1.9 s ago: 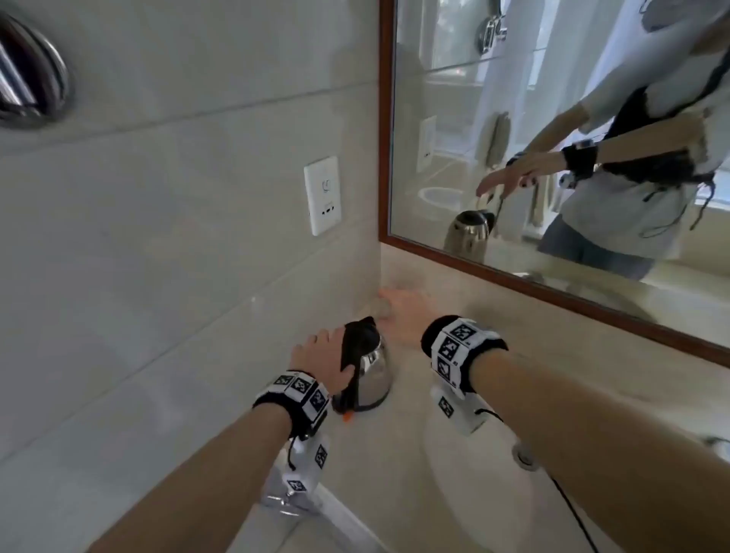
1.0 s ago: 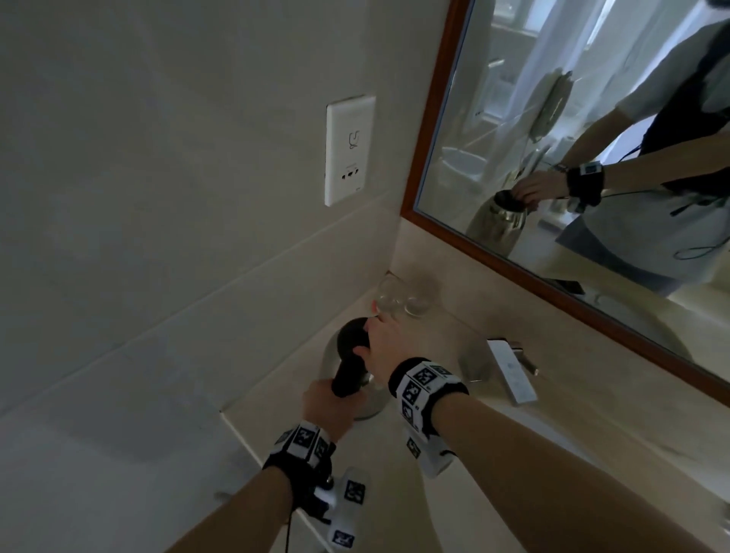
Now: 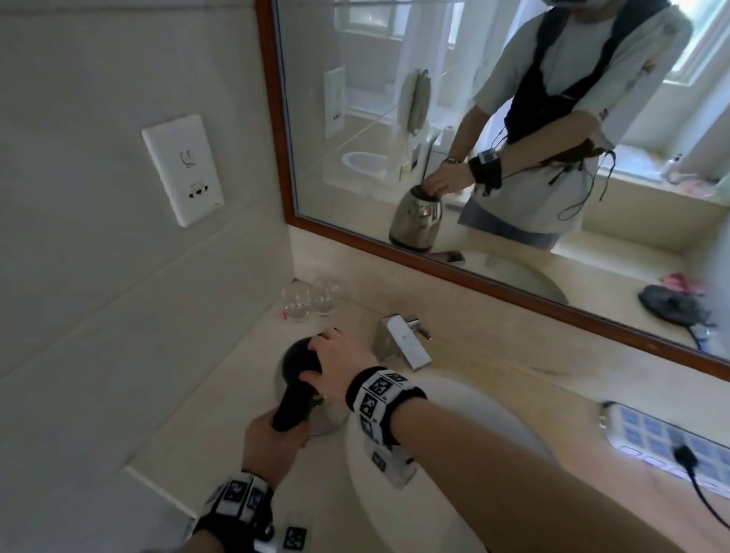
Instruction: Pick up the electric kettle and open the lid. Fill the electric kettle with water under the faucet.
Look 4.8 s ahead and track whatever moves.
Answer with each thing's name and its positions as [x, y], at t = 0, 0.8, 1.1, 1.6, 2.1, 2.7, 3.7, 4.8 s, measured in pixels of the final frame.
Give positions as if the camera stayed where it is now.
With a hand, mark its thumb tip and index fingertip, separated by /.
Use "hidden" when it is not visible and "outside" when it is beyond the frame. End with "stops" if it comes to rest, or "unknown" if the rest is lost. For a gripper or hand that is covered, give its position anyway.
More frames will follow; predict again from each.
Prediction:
steel electric kettle with black lid and handle: [308, 385] [278, 385] [303, 376] [337, 420] [423, 439] [412, 397] [422, 388] [421, 392]
left hand: [305, 425]/[300, 441] [291, 400]/[259, 353] [311, 386]/[299, 330] [323, 423]/[313, 348] [400, 449]/[393, 380] [402, 414]/[398, 360] [408, 402]/[402, 349] [407, 405]/[402, 353]
right hand: [303, 372]/[311, 344] [287, 373]/[281, 343] [310, 362]/[299, 327] [436, 335]/[428, 316] [457, 349]/[455, 331] [423, 332]/[427, 341] [440, 329]/[438, 335] [434, 326]/[439, 333]

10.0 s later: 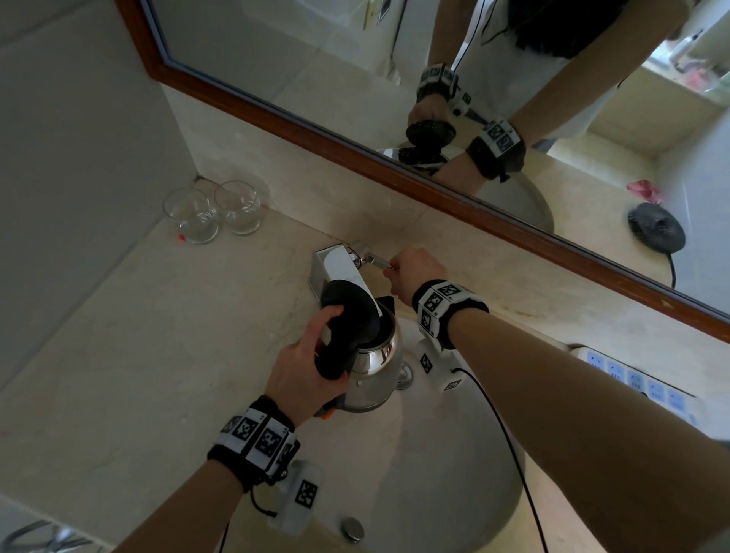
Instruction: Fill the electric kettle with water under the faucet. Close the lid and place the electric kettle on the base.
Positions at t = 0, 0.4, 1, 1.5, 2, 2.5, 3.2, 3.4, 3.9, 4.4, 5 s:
steel electric kettle with black lid and handle: [364, 357] [363, 357] [363, 358] [360, 359] [348, 370] [364, 378] [511, 396] [566, 427] outside outside outside
left hand: [348, 371]/[339, 307] [347, 371]/[337, 308] [347, 372]/[339, 309] [346, 373]/[341, 311] [360, 384]/[341, 320] [373, 407]/[349, 396] [540, 465]/[507, 425] [624, 520]/[592, 474] outside outside outside
right hand: [386, 267]/[392, 276] [386, 267]/[392, 276] [386, 267]/[392, 276] [379, 273]/[388, 280] [348, 359]/[351, 346] [369, 385]/[383, 362] [562, 342]/[582, 344] [654, 388]/[664, 381] outside outside outside

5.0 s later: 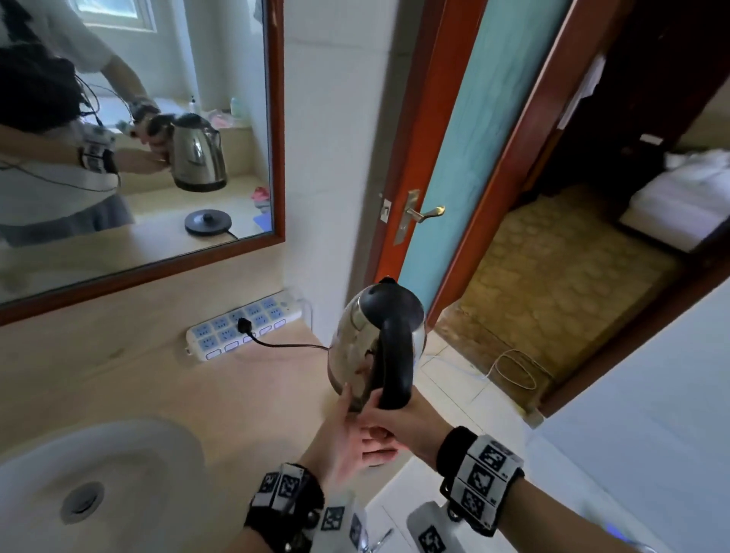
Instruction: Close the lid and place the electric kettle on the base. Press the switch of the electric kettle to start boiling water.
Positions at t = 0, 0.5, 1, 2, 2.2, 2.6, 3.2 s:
steel electric kettle with black lid and handle: [379, 340] [392, 389] [379, 395] stops
left hand: [353, 384]/[389, 398] [372, 419]/[408, 442] [365, 418]/[401, 440] [370, 428]/[411, 449] [365, 433]/[405, 449] [352, 457]/[386, 469] [288, 449]/[308, 454]
right hand: [363, 416]/[373, 415] [393, 465]/[403, 461] [386, 473]/[393, 467] [391, 475]/[401, 468] [391, 475]/[393, 468] [430, 492]/[408, 457] [417, 508]/[390, 453]

